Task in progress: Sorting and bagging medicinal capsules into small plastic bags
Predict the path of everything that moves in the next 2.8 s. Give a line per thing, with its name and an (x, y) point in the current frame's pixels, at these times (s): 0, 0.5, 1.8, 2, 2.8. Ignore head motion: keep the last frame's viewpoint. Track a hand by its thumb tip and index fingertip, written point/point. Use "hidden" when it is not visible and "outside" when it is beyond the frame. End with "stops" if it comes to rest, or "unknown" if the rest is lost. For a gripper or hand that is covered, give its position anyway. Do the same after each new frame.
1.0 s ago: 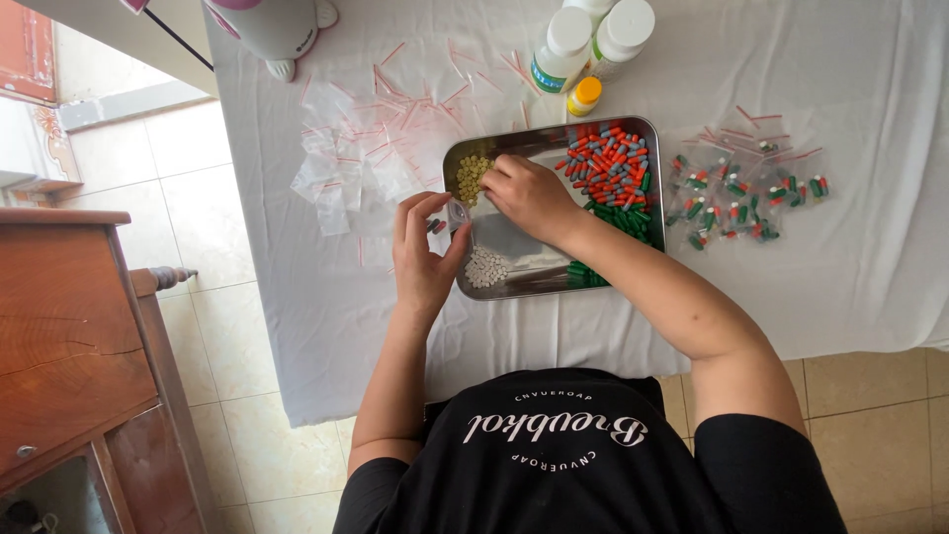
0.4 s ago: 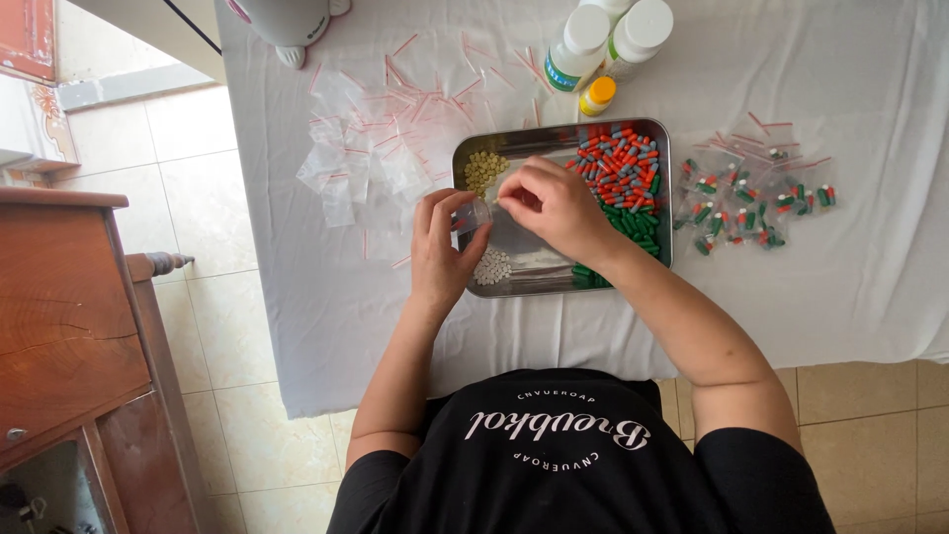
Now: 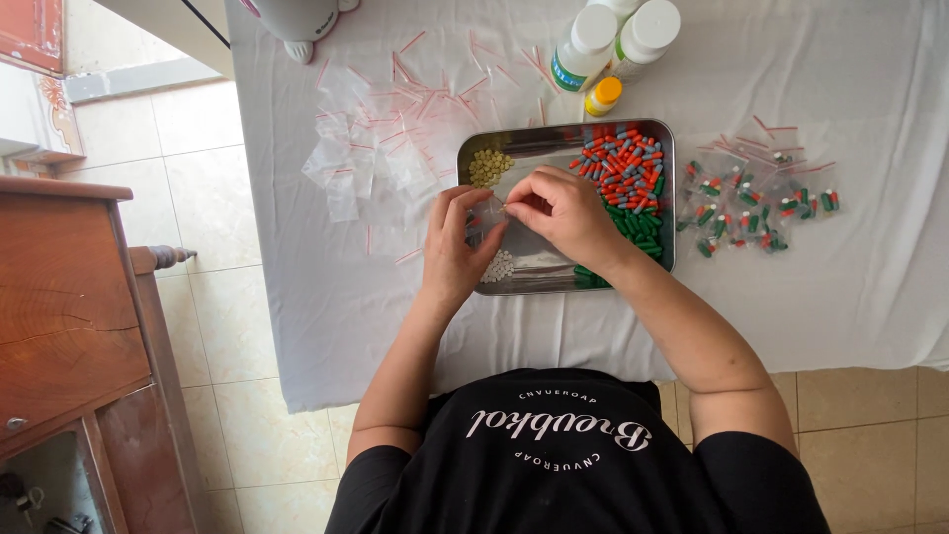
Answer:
small clear zip bag with capsules: (483, 220) (478, 221) (483, 233) (495, 229) (556, 218)
left hand: (503, 224)/(488, 194) (497, 226)/(481, 194) (505, 239)/(490, 208) (517, 237)/(502, 206) (544, 235)/(550, 209)
right hand: (508, 206)/(508, 200) (521, 176)/(522, 167) (509, 234)/(510, 224) (519, 228)/(518, 220) (568, 200)/(565, 200)

